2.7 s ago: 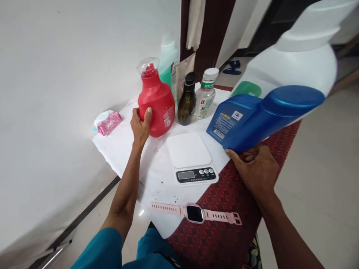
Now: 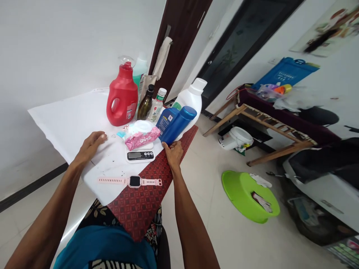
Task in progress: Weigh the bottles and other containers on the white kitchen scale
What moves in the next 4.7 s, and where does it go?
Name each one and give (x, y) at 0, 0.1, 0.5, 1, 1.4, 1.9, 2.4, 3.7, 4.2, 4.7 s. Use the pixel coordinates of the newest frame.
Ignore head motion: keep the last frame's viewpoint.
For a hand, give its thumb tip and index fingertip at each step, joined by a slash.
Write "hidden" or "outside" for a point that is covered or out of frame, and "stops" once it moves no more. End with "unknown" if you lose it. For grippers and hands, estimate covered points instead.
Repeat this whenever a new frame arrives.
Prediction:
pink wet wipes pack: (141, 135) (141, 135) (141, 135) (145, 132) (180, 154) (175, 150) (171, 152) stops
red detergent bottle: (122, 97) (122, 97) (122, 97) (122, 97) (122, 97) (122, 97) (123, 98) (149, 113) (146, 110) (146, 110)
left hand: (105, 134)/(105, 135) (109, 137)/(107, 136) (121, 139)/(113, 130) (144, 137)/(138, 124) (173, 158)/(178, 142) (173, 153)/(172, 134) (122, 99)/(113, 101) (148, 119)/(134, 125) (131, 114)/(126, 115) (110, 118)/(111, 126)
right hand: (163, 142)/(171, 145) (163, 142)/(171, 145) (163, 143)/(172, 145) (170, 139)/(173, 144) (219, 158)/(194, 149) (190, 146)/(191, 146) (192, 148)/(190, 149) (190, 148)/(189, 148) (193, 147)/(189, 147) (190, 144)/(189, 147)

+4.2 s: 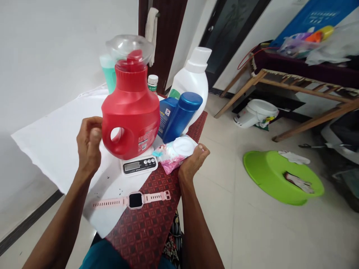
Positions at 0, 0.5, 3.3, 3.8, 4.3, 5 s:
translucent jug of green liquid: (109, 72) (109, 72) (115, 74) (107, 82) (46, 124) (120, 105)
left hand: (104, 127)/(106, 126) (90, 132)/(97, 139) (121, 87)/(109, 83) (110, 81)/(104, 91) (36, 128)/(31, 146) (114, 106)/(99, 129)
right hand: (202, 147)/(198, 146) (198, 144)/(198, 145) stops

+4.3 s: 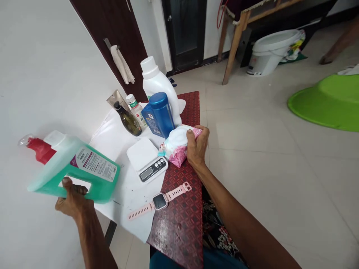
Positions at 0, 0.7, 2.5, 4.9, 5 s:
pink wet wipes pack: (178, 144) (178, 144) hidden (186, 145) (187, 144)
translucent jug of green liquid: (77, 170) (111, 135) (81, 129) stops
left hand: (72, 175)/(73, 188) (100, 142)/(105, 159) (107, 156)/(109, 154) (138, 121)/(129, 121) (136, 121)/(130, 122)

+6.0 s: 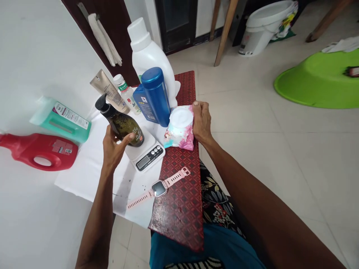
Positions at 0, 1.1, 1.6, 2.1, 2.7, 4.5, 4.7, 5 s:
pink wet wipes pack: (181, 128) (187, 128) (187, 128) (187, 129) (185, 123) (135, 142) stops
dark olive pump bottle: (123, 126) (124, 124) (67, 152) (63, 145) stops
left hand: (134, 132)/(123, 123) (139, 130)/(123, 127) (82, 150)/(66, 156) (78, 144)/(60, 149) (202, 134)/(176, 111) (98, 148)/(98, 144) (107, 153)/(105, 153) (107, 153)/(108, 153)

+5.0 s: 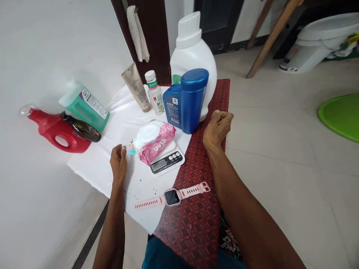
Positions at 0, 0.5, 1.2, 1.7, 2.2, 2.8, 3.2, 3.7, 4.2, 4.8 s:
pink wet wipes pack: (153, 141) (158, 137) (91, 153) (93, 147) (89, 149) stops
small clear bottle with white cap: (155, 93) (155, 93) (155, 93) (155, 93) (153, 89) (138, 98) (139, 119) (143, 123) stops
left hand: (123, 146)/(122, 146) (157, 144)/(141, 134) (89, 155)/(77, 150) (101, 140)/(83, 128) (164, 93)/(153, 90) (150, 104)/(137, 100) (155, 128)/(141, 118) (148, 133)/(133, 121) (129, 151)/(124, 151) (152, 128)/(141, 126)
right hand: (219, 112)/(216, 115) (212, 117)/(215, 118) (208, 119)/(213, 118) (212, 114)/(212, 117) (211, 112)/(209, 114) (210, 110)/(207, 113) (212, 111)/(208, 113) (214, 111)/(209, 114) (213, 112)/(208, 114) (211, 113)/(208, 115)

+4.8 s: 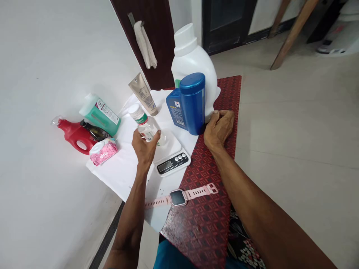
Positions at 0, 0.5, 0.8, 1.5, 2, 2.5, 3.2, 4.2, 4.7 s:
small clear bottle with white cap: (148, 127) (110, 127) (108, 124) (110, 124) (110, 124) (110, 124) (110, 124) hidden hidden
beige squeeze tube: (143, 94) (143, 94) (143, 94) (142, 91) (133, 112) (140, 118) (142, 120) (106, 128) (107, 128)
left hand: (157, 131)/(147, 129) (119, 128)/(110, 128) (120, 126)/(104, 128) (152, 102)/(148, 102) (151, 127)/(146, 126) (154, 136)/(149, 131) (134, 146)/(128, 141) (120, 136)/(111, 138) (120, 132)/(101, 133)

